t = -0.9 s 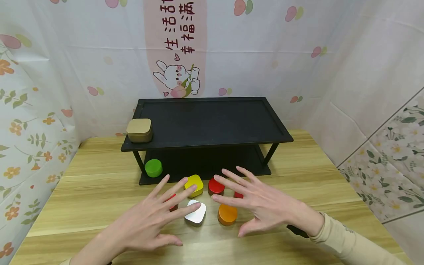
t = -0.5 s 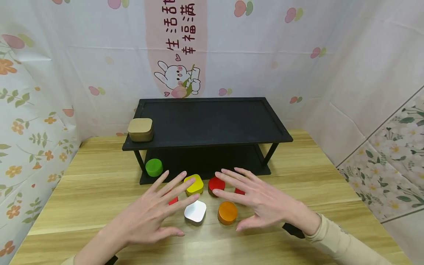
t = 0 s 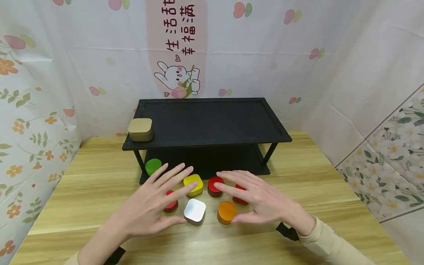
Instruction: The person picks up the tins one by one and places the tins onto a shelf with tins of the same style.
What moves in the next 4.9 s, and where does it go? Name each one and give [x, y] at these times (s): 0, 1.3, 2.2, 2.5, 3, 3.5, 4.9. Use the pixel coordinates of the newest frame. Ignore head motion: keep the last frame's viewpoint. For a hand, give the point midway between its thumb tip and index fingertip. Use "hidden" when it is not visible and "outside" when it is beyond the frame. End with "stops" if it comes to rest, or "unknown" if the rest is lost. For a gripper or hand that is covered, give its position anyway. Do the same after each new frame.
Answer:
left hand: [194, 204] [164, 165] [136, 147] [131, 145] [129, 144] [123, 142] [128, 141]
right hand: [225, 204] [229, 180] [232, 177] [234, 177] [238, 179] [240, 183] [241, 193]

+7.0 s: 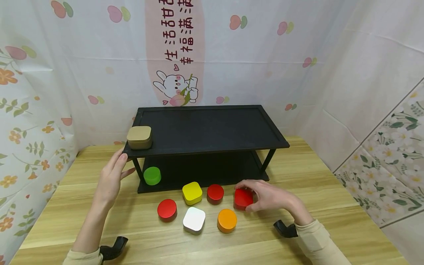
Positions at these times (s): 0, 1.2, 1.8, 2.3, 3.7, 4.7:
red square tin: [244, 199] [238, 194] [231, 187] [221, 179] [199, 143] [187, 136]
right hand: [243, 201] [236, 194] [230, 187] [220, 180] [200, 143] [188, 133]

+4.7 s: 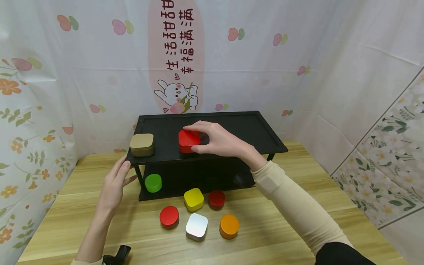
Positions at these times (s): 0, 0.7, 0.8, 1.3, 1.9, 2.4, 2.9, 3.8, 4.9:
right hand: [190, 139] [187, 140] [187, 139] [187, 140] [191, 136] [199, 139] [210, 143] [219, 162] [206, 183]

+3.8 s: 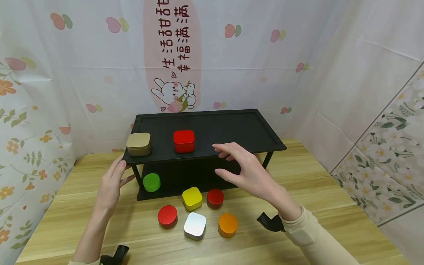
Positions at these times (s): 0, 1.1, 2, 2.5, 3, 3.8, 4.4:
right hand: [216, 161] [203, 182] [195, 211] [194, 219] [192, 226] stops

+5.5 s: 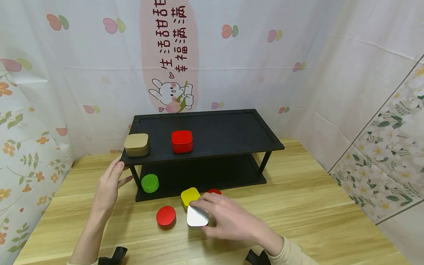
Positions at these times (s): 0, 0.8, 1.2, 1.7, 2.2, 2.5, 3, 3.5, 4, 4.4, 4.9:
silver square tin: [197, 217] [206, 204] [213, 197] [222, 183] [227, 170] [227, 160] [228, 147] [223, 140] stops
right hand: [199, 218] [207, 205] [214, 198] [222, 184] [228, 171] [228, 161] [227, 147] [223, 139] stops

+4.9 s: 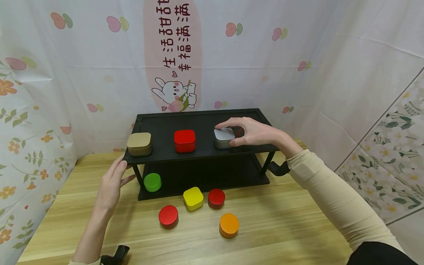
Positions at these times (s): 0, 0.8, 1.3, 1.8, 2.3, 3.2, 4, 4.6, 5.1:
right hand: [224, 136] [224, 136] [224, 137] [226, 135] [228, 134] [234, 146] [225, 164] [210, 178] [202, 185]

